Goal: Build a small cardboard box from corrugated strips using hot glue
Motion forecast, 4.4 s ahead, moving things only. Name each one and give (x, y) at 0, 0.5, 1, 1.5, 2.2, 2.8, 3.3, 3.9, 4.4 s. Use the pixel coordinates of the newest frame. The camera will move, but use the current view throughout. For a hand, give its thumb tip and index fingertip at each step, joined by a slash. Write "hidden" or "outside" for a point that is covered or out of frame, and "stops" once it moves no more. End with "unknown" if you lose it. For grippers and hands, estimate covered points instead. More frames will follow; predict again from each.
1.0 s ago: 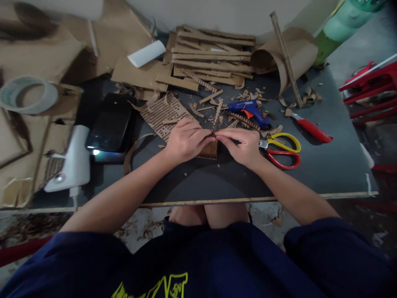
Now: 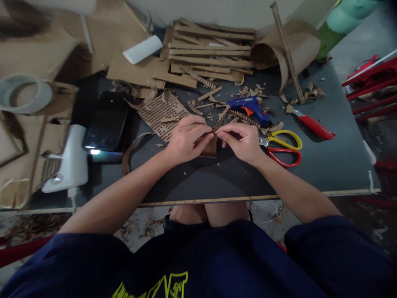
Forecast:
narrow corrugated cardboard strip: (221, 118) (224, 118) (223, 114) (220, 107) (216, 116) (212, 128) (212, 129) (212, 114) (206, 119)
left hand: (211, 135)/(211, 133) (212, 134)/(213, 134) (211, 135)/(211, 130) (214, 136)/(213, 124) (216, 141)/(211, 128) (212, 134)/(215, 130) (211, 133)/(213, 131) (211, 137)/(213, 132) (212, 136)/(208, 132)
right hand: (216, 134)/(214, 135) (217, 134)/(216, 135) (215, 138)/(220, 123) (220, 133)/(214, 125) (218, 136)/(215, 135) (217, 135)/(214, 136) (217, 135)/(213, 138) (216, 136)/(213, 130) (218, 134)/(212, 131)

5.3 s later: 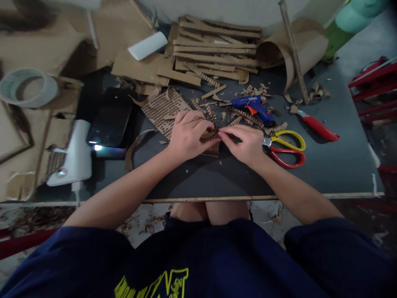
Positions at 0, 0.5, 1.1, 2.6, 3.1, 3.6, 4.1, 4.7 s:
narrow corrugated cardboard strip: (211, 116) (216, 113) (221, 118) (223, 123) (225, 122) (214, 117) (223, 119) (222, 119)
left hand: (218, 136)/(210, 130) (216, 135)/(213, 128) (215, 131)/(213, 128) (219, 137)/(216, 135) (218, 139)/(218, 135) (219, 138)/(211, 127) (217, 135)/(214, 132) (216, 137)/(215, 134)
right hand: (221, 132)/(218, 132) (221, 132)/(218, 131) (219, 135)/(216, 135) (225, 137)/(225, 143) (224, 138)/(228, 142) (220, 132)/(219, 134) (221, 134)/(218, 138) (221, 136)/(220, 139)

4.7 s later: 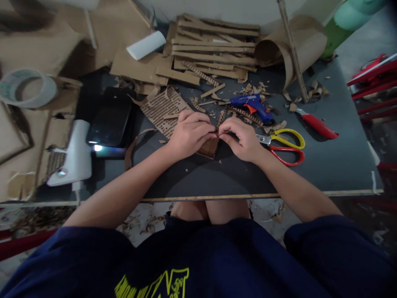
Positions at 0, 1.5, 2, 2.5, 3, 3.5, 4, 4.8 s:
narrow corrugated cardboard strip: (221, 118) (206, 121) (200, 127) (194, 108) (193, 106) (195, 113) (195, 112) (195, 119)
left hand: (216, 136)/(214, 133) (216, 152)/(217, 149) (224, 133)/(218, 132) (209, 115)/(211, 117) (209, 113)/(211, 116) (216, 124)/(214, 126) (217, 124)/(214, 127) (217, 128)/(212, 126)
right hand: (221, 134)/(219, 138) (224, 134)/(218, 124) (220, 140)/(215, 127) (226, 133)/(220, 129) (224, 133)/(219, 131) (223, 136)/(219, 135) stops

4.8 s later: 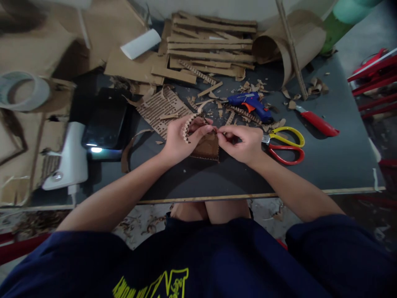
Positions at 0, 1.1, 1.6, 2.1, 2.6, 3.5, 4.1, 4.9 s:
narrow corrugated cardboard strip: (191, 118) (199, 124) (197, 120) (196, 120) (191, 113) stops

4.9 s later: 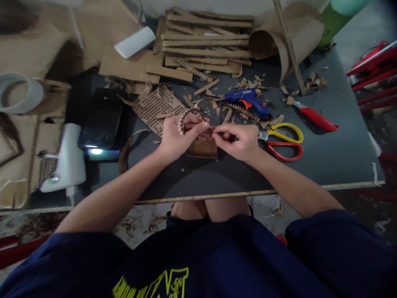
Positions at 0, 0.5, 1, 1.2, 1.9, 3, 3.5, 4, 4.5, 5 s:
narrow corrugated cardboard strip: (188, 112) (187, 111) (190, 116) (193, 119) (189, 112) (192, 114) (189, 110) (190, 109) (191, 106) (189, 110)
left hand: (210, 125)/(203, 125) (210, 124)/(206, 123) (215, 126)/(207, 126) (216, 127)/(208, 127) (213, 122)/(209, 121) (215, 126)/(209, 126) (214, 126)/(210, 125) (216, 126)/(212, 129) (216, 130)/(212, 128) (217, 129)/(214, 127)

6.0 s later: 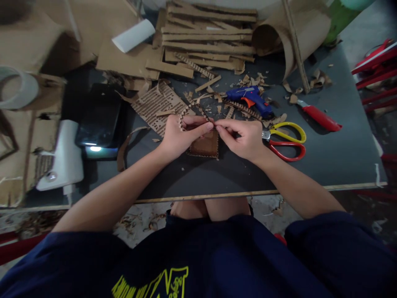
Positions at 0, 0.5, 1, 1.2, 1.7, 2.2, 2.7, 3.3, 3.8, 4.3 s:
narrow corrugated cardboard strip: (190, 106) (190, 108) (191, 112) (189, 109) (189, 108) (193, 113) (190, 110) (191, 111) (203, 101) (210, 94)
left hand: (215, 127)/(213, 124) (217, 127)/(215, 125) (219, 129)/(215, 129) (218, 127)/(216, 128) (218, 125)/(214, 128) (222, 131)/(216, 135) (219, 127)/(216, 129) (219, 127)/(214, 129) (216, 126)/(208, 130) (214, 131)/(211, 131)
right hand: (220, 127)/(213, 126) (221, 128)/(217, 127) (220, 130)/(216, 129) (221, 129)/(217, 128) (221, 126)/(217, 126) (222, 132)/(218, 132) (220, 128)/(216, 128) (221, 128)/(215, 122) (217, 132)/(218, 135) (219, 129)/(215, 130)

